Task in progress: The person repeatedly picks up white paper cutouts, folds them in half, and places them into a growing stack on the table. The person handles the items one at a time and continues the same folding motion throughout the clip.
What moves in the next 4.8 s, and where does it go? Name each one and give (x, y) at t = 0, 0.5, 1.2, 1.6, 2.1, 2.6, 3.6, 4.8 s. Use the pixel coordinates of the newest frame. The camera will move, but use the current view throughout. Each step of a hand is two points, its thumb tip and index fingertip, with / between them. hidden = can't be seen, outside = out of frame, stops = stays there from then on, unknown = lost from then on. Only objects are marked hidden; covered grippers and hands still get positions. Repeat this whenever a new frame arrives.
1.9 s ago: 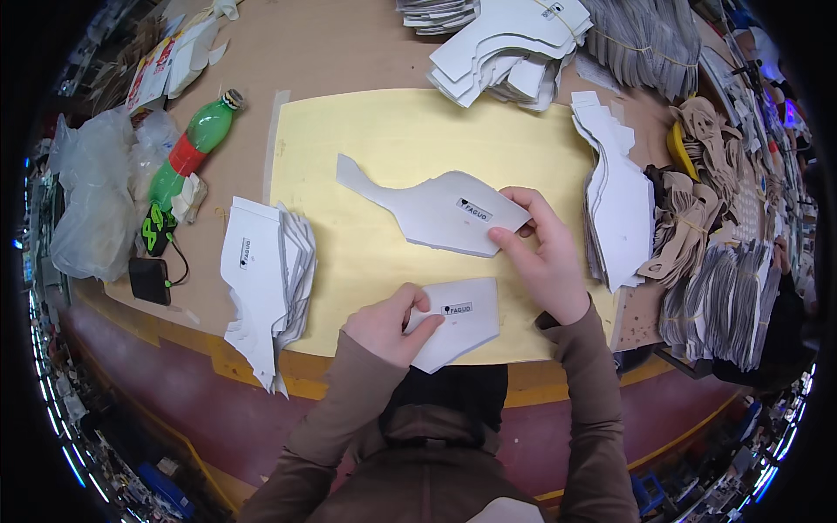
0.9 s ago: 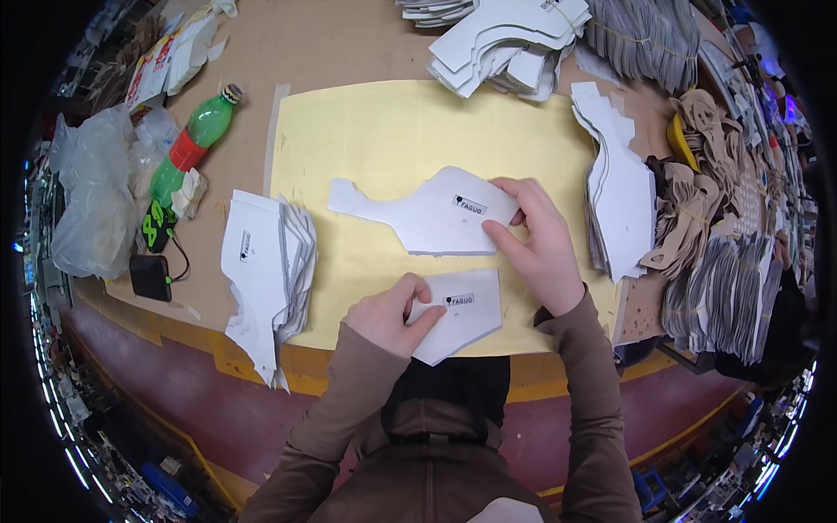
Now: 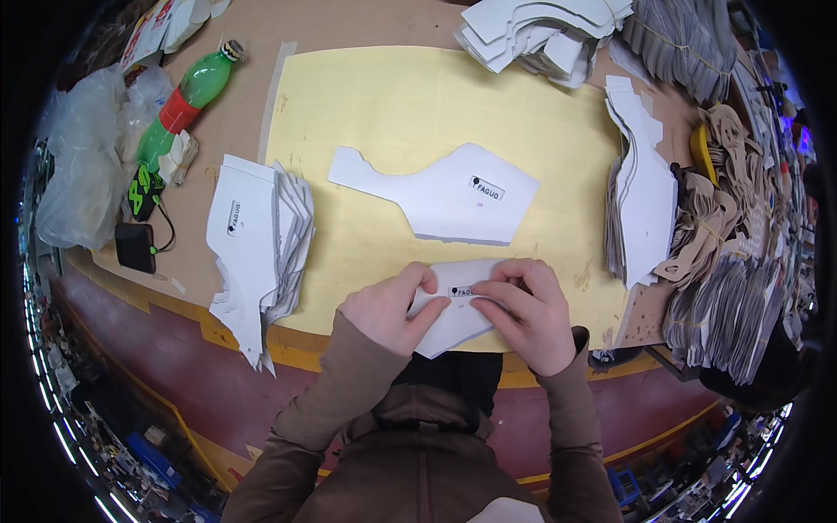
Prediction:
left hand: (442, 302)/(423, 291) (441, 303)/(425, 293) (443, 304)/(425, 293) (442, 302)/(424, 293) (446, 302)/(426, 292) (446, 302)/(426, 292) (427, 323)/(449, 293) (438, 319)/(462, 284)
right hand: (481, 306)/(481, 289) (486, 311)/(463, 290) (484, 309)/(469, 288) (474, 302)/(480, 268) (476, 300)/(489, 273) (494, 294)/(508, 281) (480, 316)/(485, 277) (494, 288)/(507, 278)

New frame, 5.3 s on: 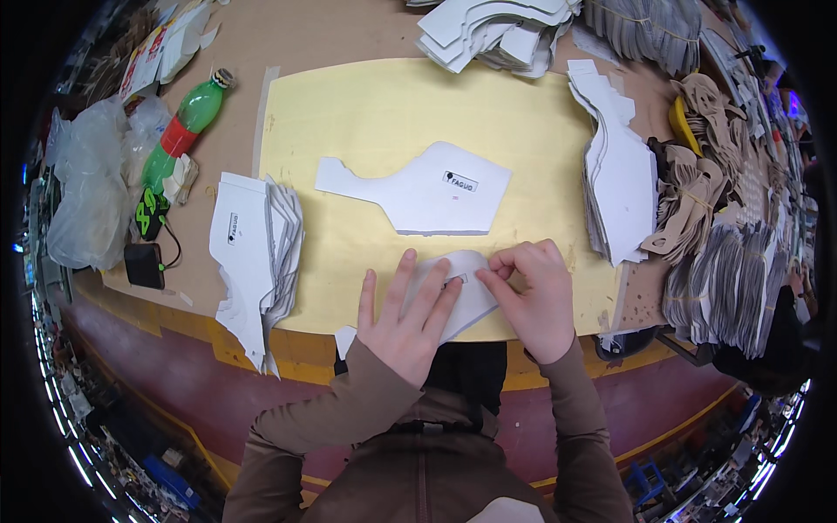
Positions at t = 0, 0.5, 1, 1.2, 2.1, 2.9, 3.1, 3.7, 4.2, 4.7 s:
white paper cutout with logo: (442, 297) (441, 299) (440, 299) (440, 297) (441, 297) (441, 295) (440, 292) (444, 334) (444, 341) (449, 349)
left hand: (425, 319)/(451, 285) (423, 313)/(432, 288) (418, 323)/(435, 297) (429, 330)/(447, 294) (430, 336)/(446, 294) (441, 311)/(430, 272) (442, 295)/(430, 257) (449, 329)/(453, 311) (444, 324)/(455, 308) (445, 327)/(456, 317)
right hand: (484, 276)/(495, 271) (485, 280)/(496, 272) (485, 278)/(496, 273) (484, 278)/(496, 272) (480, 312)/(461, 284) (480, 315)/(470, 286) (480, 310)/(474, 274) (478, 319)/(469, 309) (498, 321)/(478, 310) (497, 333)/(480, 319)

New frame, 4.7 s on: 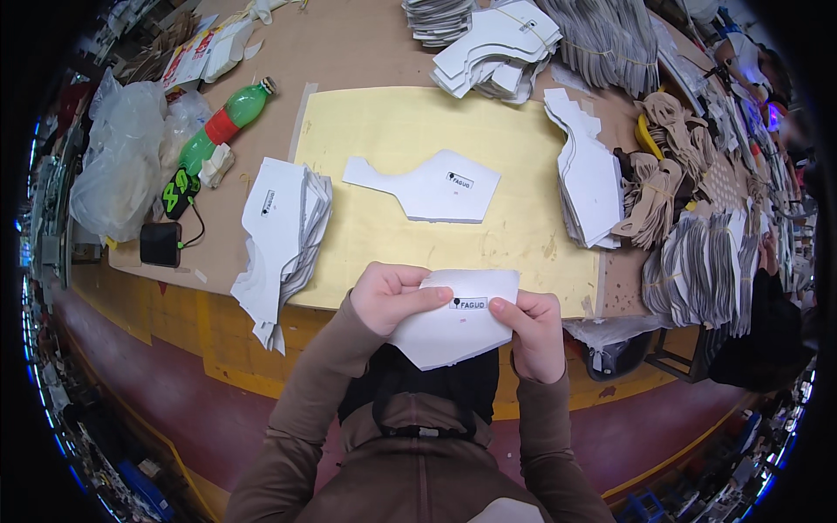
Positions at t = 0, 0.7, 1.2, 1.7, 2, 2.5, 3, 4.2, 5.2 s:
white paper cutout with logo: (449, 319) (451, 312) (460, 306) (460, 289) (462, 289) (453, 282) (453, 277) (461, 285) (460, 286)
left hand: (446, 292)/(454, 291) (460, 290)/(456, 292) (467, 292)/(463, 280) (450, 330)/(473, 320) (383, 280)/(370, 241) (384, 294)/(391, 267) (383, 302)/(391, 287) (386, 316)/(408, 285) (427, 318)/(435, 279)
right hand: (491, 303)/(476, 295) (486, 301)/(477, 293) (495, 293)/(487, 285) (528, 281)/(512, 260) (519, 305)/(514, 279) (465, 304)/(484, 257) (475, 268)/(476, 263) (492, 280)/(496, 269) (484, 314)/(486, 278)

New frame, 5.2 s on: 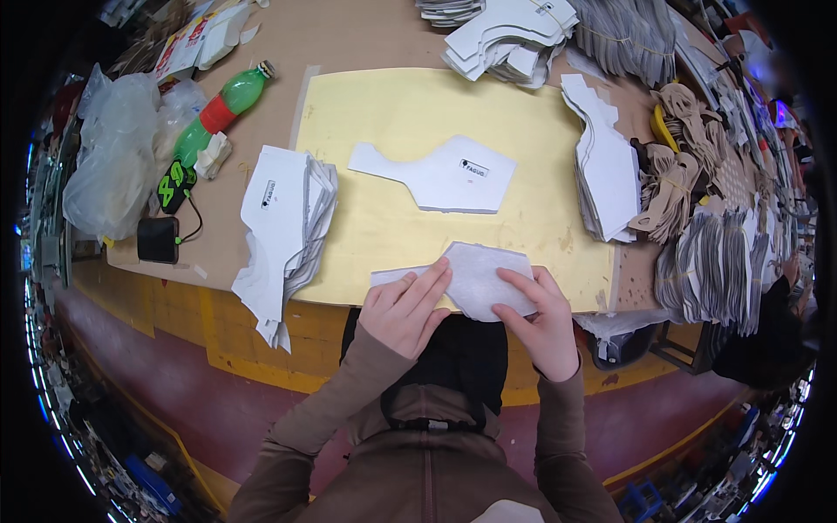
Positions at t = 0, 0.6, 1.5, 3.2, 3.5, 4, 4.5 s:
white paper cutout with logo: (472, 278) (472, 277) (481, 266) (481, 321) (470, 260) (475, 257) (477, 261)
left hand: (438, 311)/(446, 271) (460, 298)/(456, 262) (466, 299)/(462, 251) (474, 328)/(483, 303) (454, 265)/(456, 229) (472, 285)/(468, 227) (471, 287)/(484, 246)
right hand: (497, 307)/(500, 270) (499, 307)/(506, 270) (467, 320)/(478, 274) (531, 331)/(558, 268) (519, 273)/(543, 232) (506, 275)/(537, 232) (496, 284)/(500, 249)

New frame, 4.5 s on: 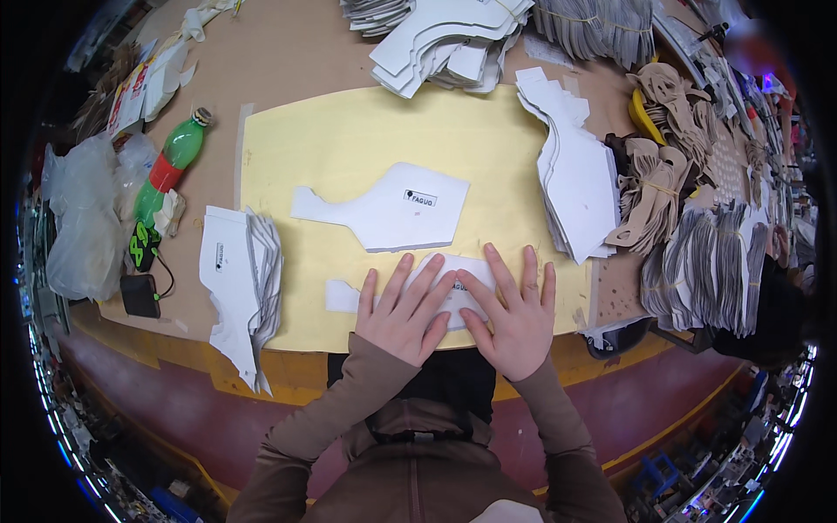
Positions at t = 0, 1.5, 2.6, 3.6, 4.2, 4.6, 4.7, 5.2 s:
white paper cutout with logo: (442, 289) (437, 292) (421, 336) (422, 332) (424, 330) (425, 326) (424, 326) (399, 211)
left hand: (439, 316)/(447, 274) (433, 322)/(421, 267) (425, 328)/(421, 320) (423, 315)/(423, 314) (430, 326)/(432, 288) (431, 321)/(433, 282) (431, 320)/(433, 281) (398, 220)/(392, 160)
right hand: (465, 310)/(465, 274) (489, 312)/(499, 302) (460, 317)/(451, 303) (472, 318)/(463, 296) (454, 326)/(448, 305) (453, 325)/(447, 304) (454, 324)/(448, 304) (505, 274)/(503, 265)

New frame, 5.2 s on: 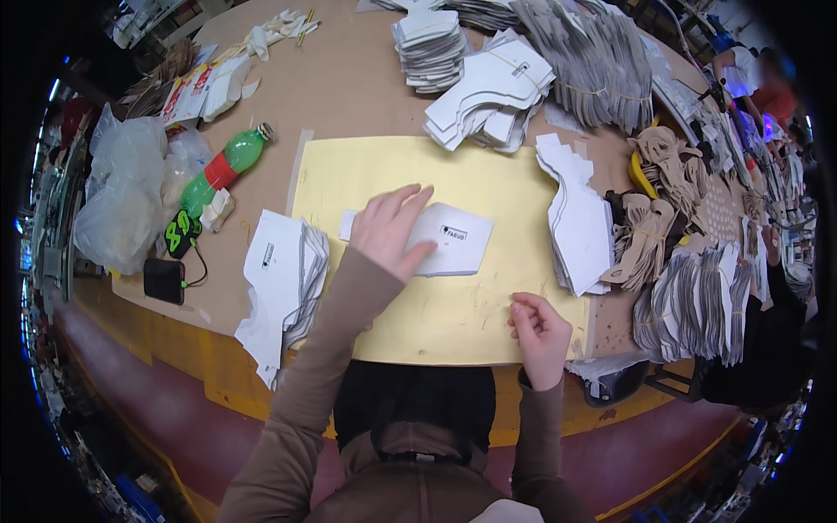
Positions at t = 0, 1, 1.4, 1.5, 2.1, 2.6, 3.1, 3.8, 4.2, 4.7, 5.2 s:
white paper cutout with logo: (435, 239) (422, 222) stops
white paper cutout with logo: (278, 270) (289, 265) (286, 265) (293, 275) (416, 370) (408, 368) (409, 382) (424, 373) (429, 371) (430, 366) (434, 320)
left hand: (431, 249)/(432, 198) (299, 284)/(259, 260) (288, 281)/(252, 260) (290, 287)/(267, 264) (403, 355)/(402, 311) (399, 353)/(398, 309) (397, 365)/(400, 324) (416, 356)/(418, 317) (420, 355)/(423, 319) (419, 344)/(416, 305) (473, 368)/(461, 345)
right hand: (514, 307)/(513, 300) (522, 296)/(520, 293) (516, 305)/(515, 301) (507, 312)/(505, 306) (467, 365)/(460, 347) (461, 365)/(453, 350) unknown

